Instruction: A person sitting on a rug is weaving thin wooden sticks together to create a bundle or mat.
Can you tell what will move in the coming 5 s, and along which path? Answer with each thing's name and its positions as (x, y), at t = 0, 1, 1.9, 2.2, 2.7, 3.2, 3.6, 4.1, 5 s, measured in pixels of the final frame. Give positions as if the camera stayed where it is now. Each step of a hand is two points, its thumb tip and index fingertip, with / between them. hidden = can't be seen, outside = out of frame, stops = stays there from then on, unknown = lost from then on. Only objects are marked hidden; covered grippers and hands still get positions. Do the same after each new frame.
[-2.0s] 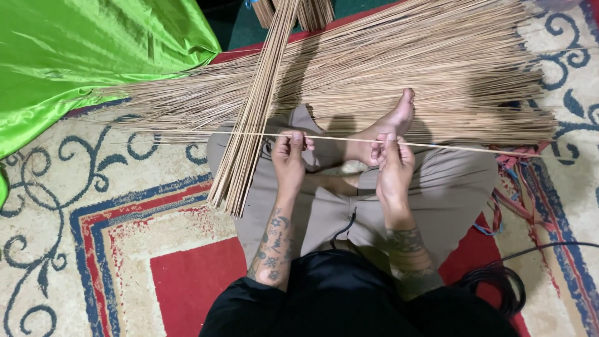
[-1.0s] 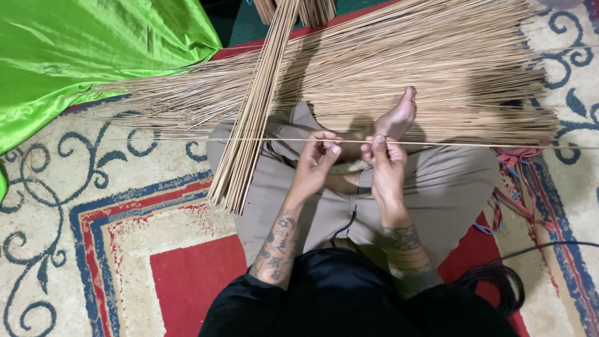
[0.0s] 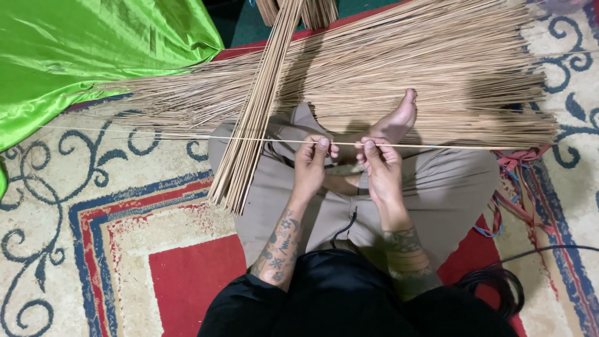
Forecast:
thin wooden stick: (290, 141) (243, 141) (228, 143) (227, 141) (222, 143) (210, 143) (201, 159) (221, 130) (207, 115)
left hand: (325, 138)/(331, 142) (322, 144)/(324, 138) (339, 145)/(344, 146) (328, 142)/(333, 144) (336, 145)/(340, 149) (320, 141)/(324, 145) (350, 150)/(347, 145) (291, 126)/(295, 127) (308, 128)/(309, 126)
right hand: (368, 141)/(364, 139) (393, 138)/(386, 136) (361, 146)/(364, 145) (381, 136)/(369, 143) (361, 146)/(362, 147) (385, 138)/(377, 141) (366, 143)/(360, 143) (384, 139)/(378, 140) (375, 142)/(368, 140)

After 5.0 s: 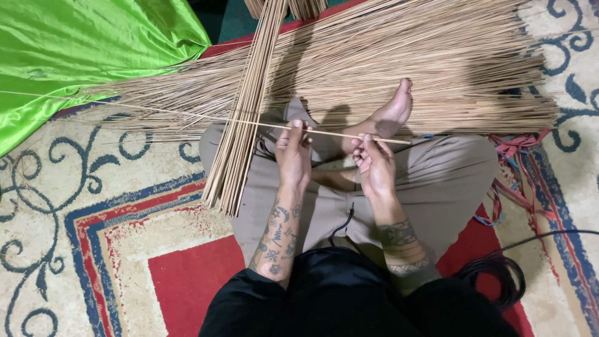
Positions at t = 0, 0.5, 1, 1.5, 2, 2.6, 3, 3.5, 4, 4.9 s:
thin wooden stick: (195, 115) (195, 124) (179, 107) (409, 40) (425, 29) (265, 47) hidden hidden hidden hidden
thin wooden stick: hidden hidden hidden hidden hidden hidden hidden hidden (322, 107) (400, 135)
left hand: (299, 124)/(300, 122) (279, 125)/(280, 120) (321, 133)/(320, 124) (353, 151)/(349, 141) (329, 196)/(326, 194) (237, 154)/(234, 151) (264, 146)/(260, 141) (314, 105)/(318, 104) (331, 109)/(333, 107) (323, 136)/(320, 129)
right hand: (368, 135)/(361, 134) (383, 132)/(378, 132) (363, 140)/(359, 149) (355, 121)/(349, 110) (425, 28)/(408, 23) (344, 113)/(341, 102) (344, 119)/(341, 118) (344, 121)/(338, 114) (345, 121)/(346, 107) (550, 159)/(538, 150)

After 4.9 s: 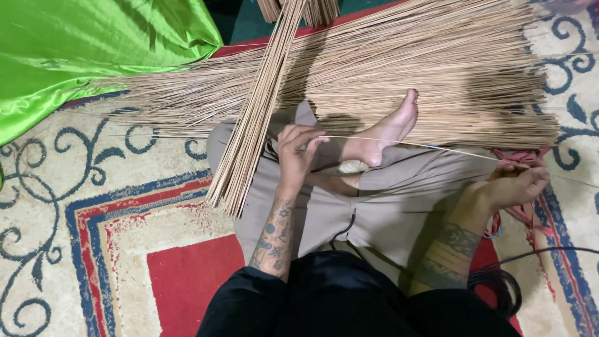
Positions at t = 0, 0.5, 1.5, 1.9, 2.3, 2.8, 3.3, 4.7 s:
thin wooden stick: (402, 142) (338, 127) (333, 135) (335, 140) (332, 139) (330, 135) (290, 139) (262, 135)
left hand: (326, 142)/(323, 134) (252, 122)/(254, 115) (310, 131)/(314, 125) (340, 139)/(345, 140) (329, 141)/(339, 139) (306, 132)/(313, 133) (328, 141)/(341, 137) (300, 133)/(305, 135)
right hand: (548, 171)/(536, 161) (454, 131)/(448, 127) (396, 131)/(387, 126) (365, 136)/(356, 130) (395, 131)/(378, 128) (393, 130)/(381, 127) (375, 136)/(364, 136) (361, 143)/(363, 132)

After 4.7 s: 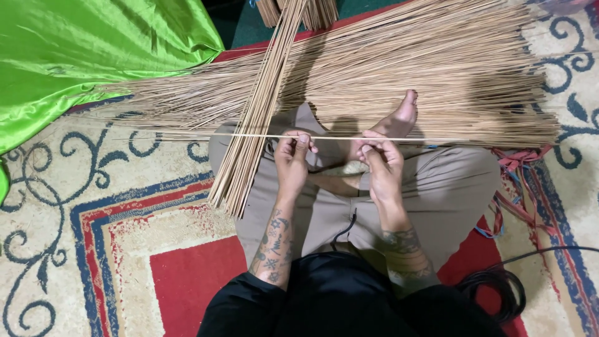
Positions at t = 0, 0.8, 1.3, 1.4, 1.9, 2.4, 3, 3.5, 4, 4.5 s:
thin wooden stick: (267, 136) (234, 136) (220, 107) (247, 61) (478, 92) (323, 31) hidden hidden hidden hidden
left hand: (304, 134)/(309, 136) (315, 138)/(320, 139) (299, 123)/(303, 124) (307, 114)/(312, 116) (337, 189)/(339, 187) (270, 146)/(268, 149) (278, 137)/(276, 137) (323, 113)/(320, 110) (313, 102)/(317, 98) (315, 104)/(318, 102)
right hand: (365, 144)/(366, 133) (357, 148)/(346, 137) (372, 148)/(367, 137) (352, 162)/(345, 153) (504, 65)/(493, 63) (362, 108)/(360, 95) (356, 128)/(349, 122) (352, 132)/(344, 124) (351, 135)/(345, 125) (352, 135)/(346, 128)

